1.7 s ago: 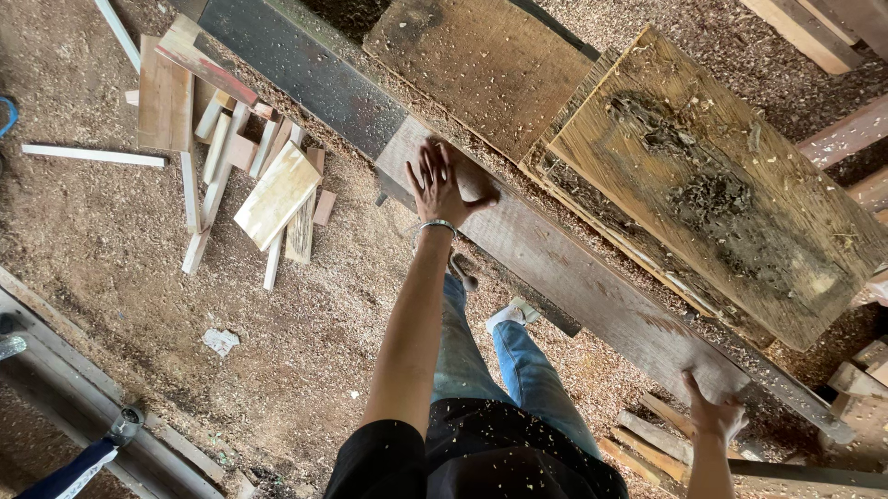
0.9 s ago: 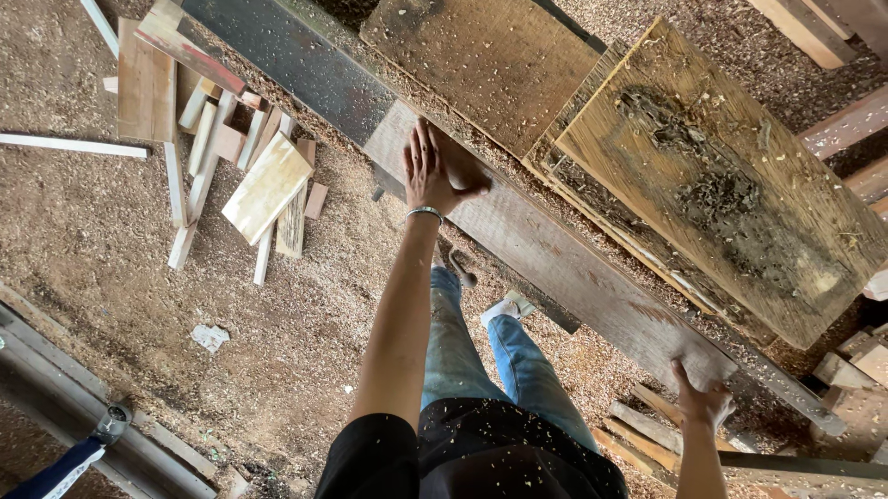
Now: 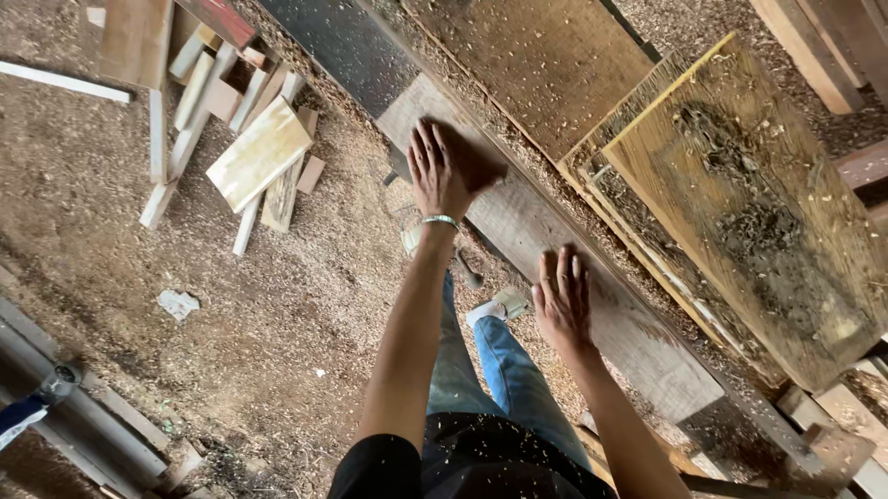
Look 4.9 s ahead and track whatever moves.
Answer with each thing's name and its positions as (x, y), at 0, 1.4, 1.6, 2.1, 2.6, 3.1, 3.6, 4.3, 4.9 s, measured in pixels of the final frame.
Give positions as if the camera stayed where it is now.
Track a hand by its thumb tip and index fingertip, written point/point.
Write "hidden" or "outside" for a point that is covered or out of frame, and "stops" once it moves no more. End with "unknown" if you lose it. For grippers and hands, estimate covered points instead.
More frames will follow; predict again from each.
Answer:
long wooden plank: (545, 249) (534, 233) (533, 230) (526, 223) (517, 210) (506, 197) (493, 180) (489, 175) (481, 167)
left hand: (500, 189)/(434, 123) (496, 198)/(439, 135) (493, 195)/(436, 132) (489, 186)/(430, 124) (479, 174)/(418, 110) (469, 159)/(409, 95) (459, 144)/(401, 80) (456, 140)/(396, 76) (451, 136)/(392, 72)
right hand: (535, 284)/(550, 251) (511, 277)/(537, 235) (508, 276)/(535, 232) (501, 271)/(531, 225) (492, 261)/(522, 213) (481, 251)/(512, 201) (471, 243)/(504, 189) (465, 243)/(498, 183) (461, 240)/(495, 178)

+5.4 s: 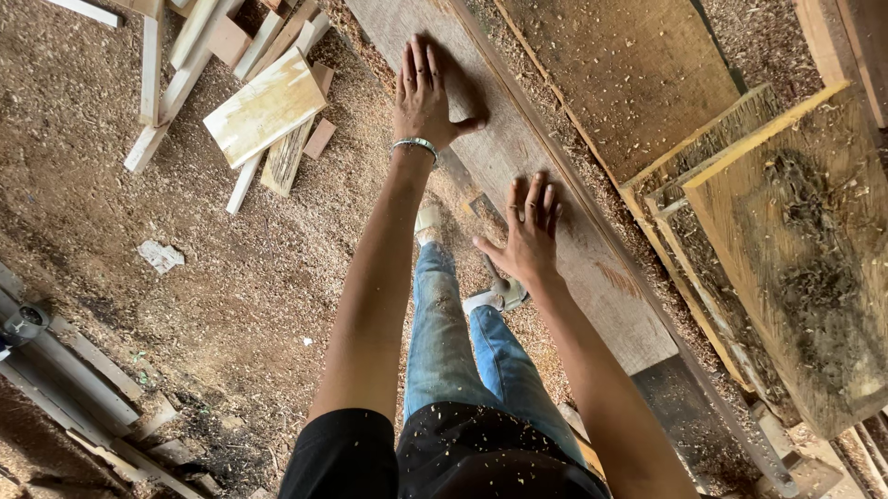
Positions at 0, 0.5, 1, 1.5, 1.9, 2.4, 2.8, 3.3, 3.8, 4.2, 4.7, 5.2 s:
long wooden plank: (505, 166) (504, 155) (502, 140) (491, 139) (486, 136) (487, 130) (482, 123) (479, 119) (478, 115) (481, 112) (473, 106) (469, 107)
left hand: (482, 131)/(427, 46) (483, 128)/(426, 40) (485, 129)/(423, 35) (481, 121)/(417, 33) (477, 121)/(416, 32) (475, 116)/(412, 28) (470, 105)/(414, 24) (469, 100)/(411, 21) (486, 137)/(438, 48) (508, 160)/(475, 73) (498, 152)/(458, 55) (494, 146)/(453, 53)
right hand: (475, 242)/(519, 181) (475, 237)/(518, 175) (501, 230)/(535, 180) (556, 268)/(568, 235) (552, 267)/(564, 232) (549, 262)/(561, 227) (544, 257)/(555, 221) (541, 253)/(552, 217) (540, 250)/(549, 214) (537, 246)/(550, 208) (548, 278)/(563, 243) (519, 279)/(554, 234)

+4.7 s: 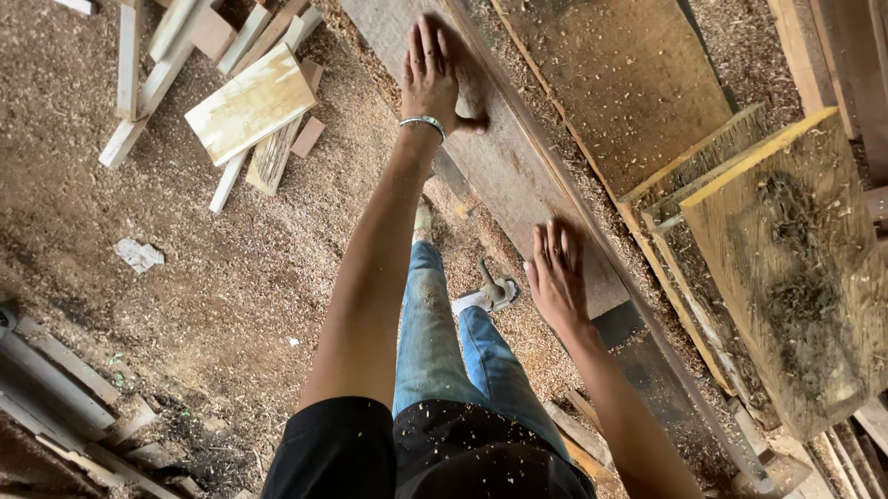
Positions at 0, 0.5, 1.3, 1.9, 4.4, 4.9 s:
long wooden plank: (455, 87) (451, 88) (443, 82) (439, 77) (422, 57) (425, 52)
left hand: (479, 134)/(441, 34) (476, 129)/(435, 32) (469, 116)/(430, 25) (465, 108)/(425, 40) unknown
right hand: (527, 263)/(543, 228) (499, 264)/(533, 220) (490, 259)/(526, 211) (539, 278)/(555, 243) (472, 251)/(505, 182) (469, 249)/(504, 180)

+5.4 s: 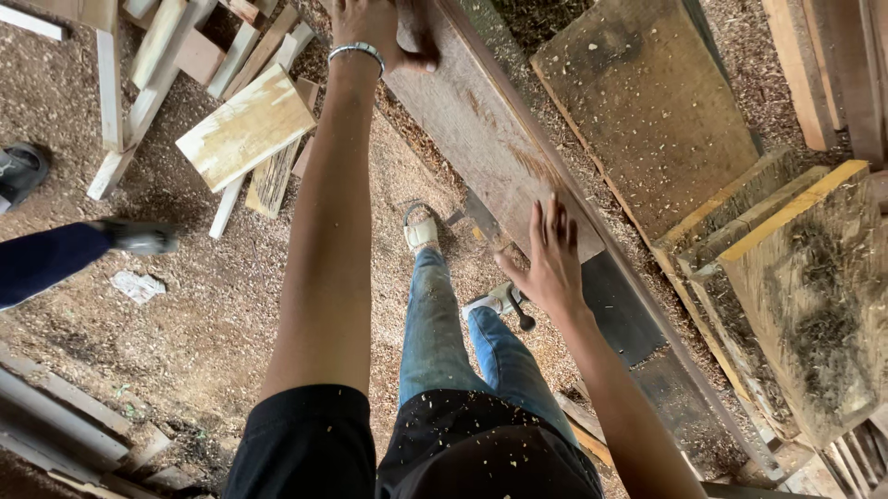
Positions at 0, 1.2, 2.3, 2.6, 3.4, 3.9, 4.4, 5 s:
long wooden plank: (416, 55) (408, 45) (406, 36) (405, 20) outside outside outside outside
right hand: (495, 257)/(536, 200) (494, 270)/(532, 205) (486, 258)/(526, 195) (495, 247)/(533, 187) (506, 256)/(552, 195) (497, 249)/(538, 188) (493, 243)/(530, 181) (509, 207)/(535, 155)

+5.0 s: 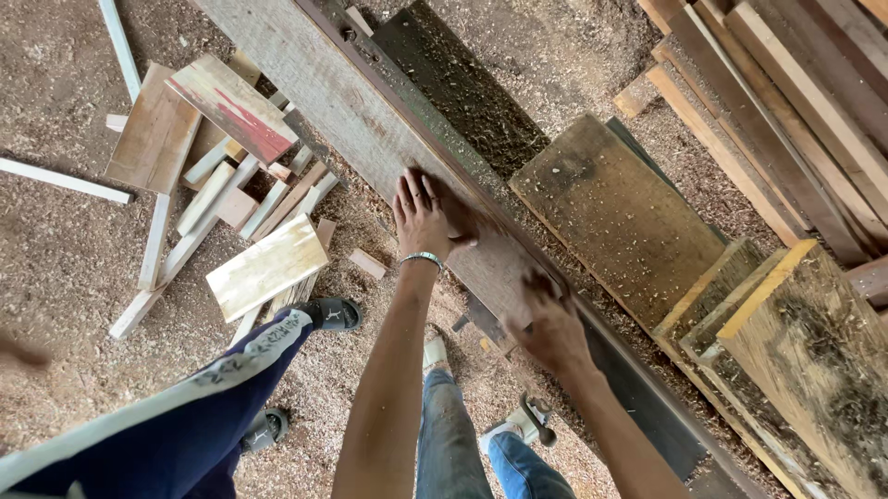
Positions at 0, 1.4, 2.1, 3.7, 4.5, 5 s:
long wooden plank: (368, 130) (349, 118) (338, 113) (348, 109) (444, 206) outside
left hand: (476, 246)/(425, 179) (465, 238)/(412, 161) (461, 234)/(407, 157) (392, 164)/(366, 171) (450, 192)/(434, 218) outside/(834, 467)
right hand: (506, 318)/(523, 271) (512, 263)/(491, 248) (509, 259)/(504, 266) outside outside (637, 497)/(658, 479)

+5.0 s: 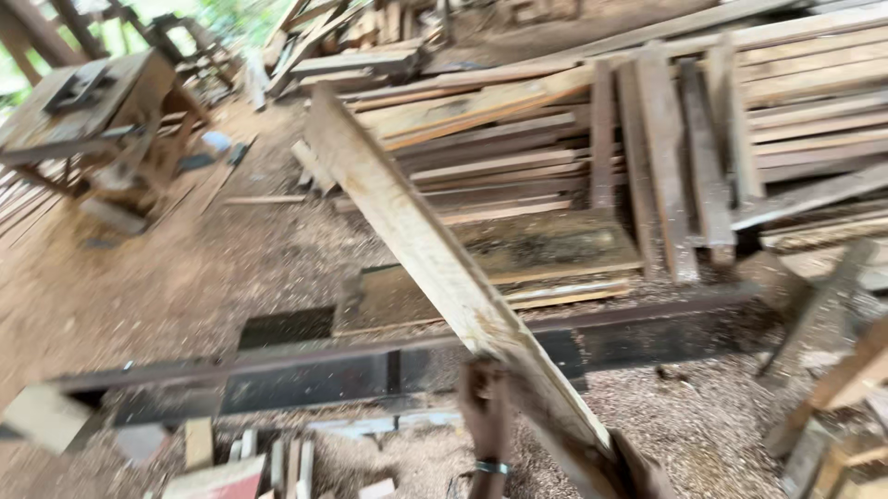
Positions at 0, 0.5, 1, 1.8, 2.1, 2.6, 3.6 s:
long wooden plank: (451, 284) (616, 242) (603, 252) (488, 306) (492, 354) (482, 418) (549, 449)
left hand: (498, 363)/(498, 358) (634, 292)/(627, 312) (644, 315)/(629, 308) (529, 337)/(521, 339) (519, 387)/(514, 394) (497, 447)/(475, 445) (552, 464)/(529, 460)
right hand: (603, 448)/(609, 423) (711, 421)/(707, 427) (673, 324)/(686, 298) (727, 484)/(732, 434) outside/(778, 433) (678, 480)/(681, 443) outside/(699, 455)

